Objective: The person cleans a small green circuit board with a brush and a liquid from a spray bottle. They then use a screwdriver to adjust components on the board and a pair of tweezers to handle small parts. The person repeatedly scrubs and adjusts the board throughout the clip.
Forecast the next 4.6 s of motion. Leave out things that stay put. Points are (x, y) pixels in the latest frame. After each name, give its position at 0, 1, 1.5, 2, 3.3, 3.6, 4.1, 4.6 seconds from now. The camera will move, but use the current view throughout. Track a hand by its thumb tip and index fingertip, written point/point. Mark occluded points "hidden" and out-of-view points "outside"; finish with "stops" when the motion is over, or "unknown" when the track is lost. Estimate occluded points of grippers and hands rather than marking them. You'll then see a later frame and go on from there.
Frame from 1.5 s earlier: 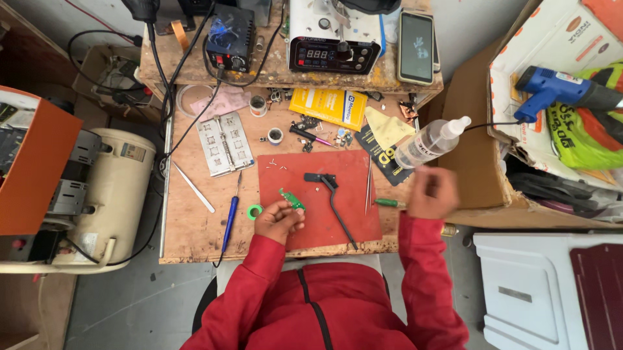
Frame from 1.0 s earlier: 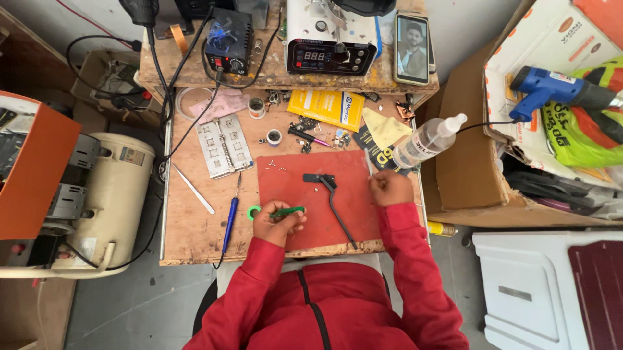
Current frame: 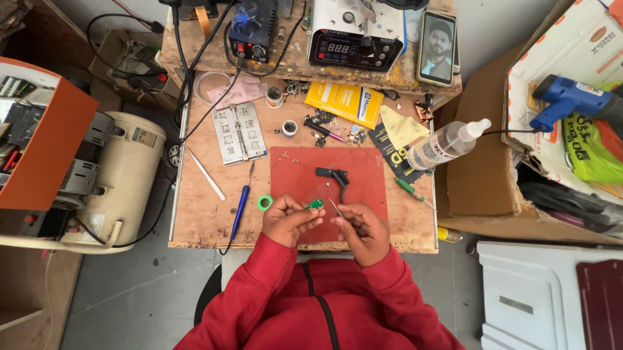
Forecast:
small green circuit board: (311, 206) (323, 214) (325, 214) (316, 220) (316, 220) (318, 215) stops
metal tweezers: (340, 213) (345, 221) (359, 208) (353, 225) (346, 226) (347, 222) stops
left hand: (308, 211)/(297, 211) (320, 218)/(306, 218) (322, 219)/(309, 220) (321, 222)/(315, 214) (320, 223)/(326, 216) (321, 218)/(327, 212) stops
right hand: (340, 223)/(342, 208) (346, 223)/(342, 215) (360, 218)/(357, 210) (353, 229)/(355, 220) (354, 232)/(353, 223) (351, 228)/(353, 219) stops

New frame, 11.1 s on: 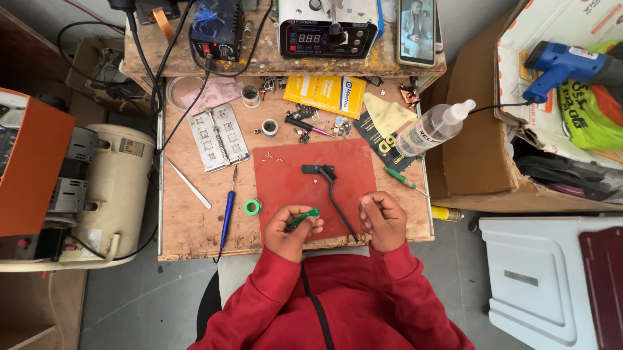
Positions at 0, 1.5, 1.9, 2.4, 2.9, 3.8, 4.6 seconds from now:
metal tweezers: (375, 206) (386, 201) (384, 197) (414, 225) (399, 216) (370, 197) (370, 197)
black cleaning brush: (336, 205) (336, 205) (336, 205) (336, 205) (336, 205) (319, 208) (291, 220)
left hand: (309, 218)/(311, 212) (312, 220)/(314, 213) (313, 220)/(314, 214) (299, 213)/(301, 207) (302, 211)/(301, 205) (299, 222)/(300, 210) (302, 235)/(302, 212)
right hand: (366, 201)/(363, 201) (381, 200)/(378, 196) (380, 201)/(378, 188) (370, 217)/(367, 186) (368, 202)/(367, 172) (347, 217)/(346, 194) (318, 228)/(317, 204)

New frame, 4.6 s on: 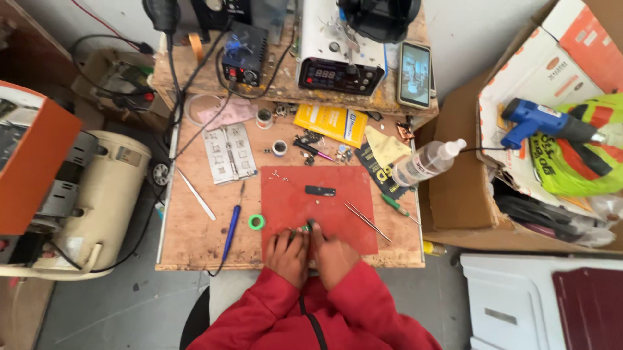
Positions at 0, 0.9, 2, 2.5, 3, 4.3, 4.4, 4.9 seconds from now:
black cleaning brush: (313, 229) (312, 229) (315, 237) (317, 240) (322, 246) (325, 227) (314, 242) (330, 226)
right hand: (318, 246)/(319, 223) (317, 240)/(319, 221) (320, 246)/(321, 228) (326, 253)/(322, 231) (332, 256)/(328, 244) (327, 243)/(324, 227) (320, 245)/(317, 230) (330, 238)/(328, 226)

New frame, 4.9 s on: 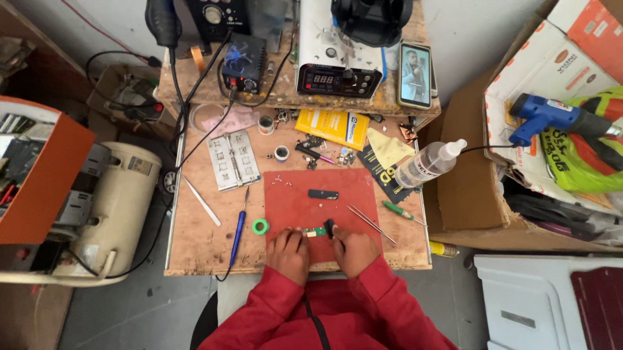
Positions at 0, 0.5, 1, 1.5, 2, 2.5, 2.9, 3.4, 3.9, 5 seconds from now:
black cleaning brush: (331, 231) (340, 235) (331, 232) (320, 229) (315, 221) (323, 232) (323, 227) (330, 245) (350, 242) (349, 235)
left hand: (304, 246)/(303, 234) (302, 244)/(304, 235) (304, 247)/(309, 232) (306, 247)/(307, 233) (304, 246)/(308, 242) (307, 246)/(308, 237) (307, 247)/(310, 238) (307, 245)/(307, 239) (312, 239)/(312, 228) (311, 224)/(309, 220)
right hand: (331, 243)/(329, 232) (343, 240)/(342, 228) (336, 240)/(333, 226) (325, 245)/(323, 223) (321, 233)/(319, 223) (327, 244)/(323, 227) (329, 240)/(327, 230) (335, 250)/(331, 242) (354, 250)/(350, 234) (353, 244)/(351, 226)

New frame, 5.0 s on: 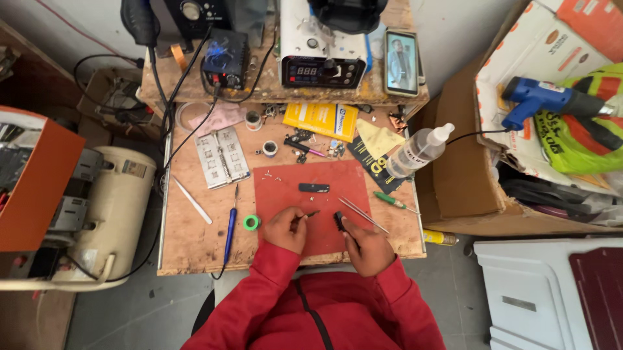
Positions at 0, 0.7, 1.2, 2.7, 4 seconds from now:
black cleaning brush: (342, 227) (320, 204) (325, 203) (303, 213) (318, 218)
left hand: (303, 217)/(300, 214) (295, 228)/(295, 222) (294, 229)/(294, 225) (297, 230)/(297, 224) (297, 235)/(303, 225)
right hand: (347, 235)/(344, 218) (324, 226)/(318, 208) (328, 228)/(325, 214) (315, 233)/(308, 213) (325, 235)/(319, 218)

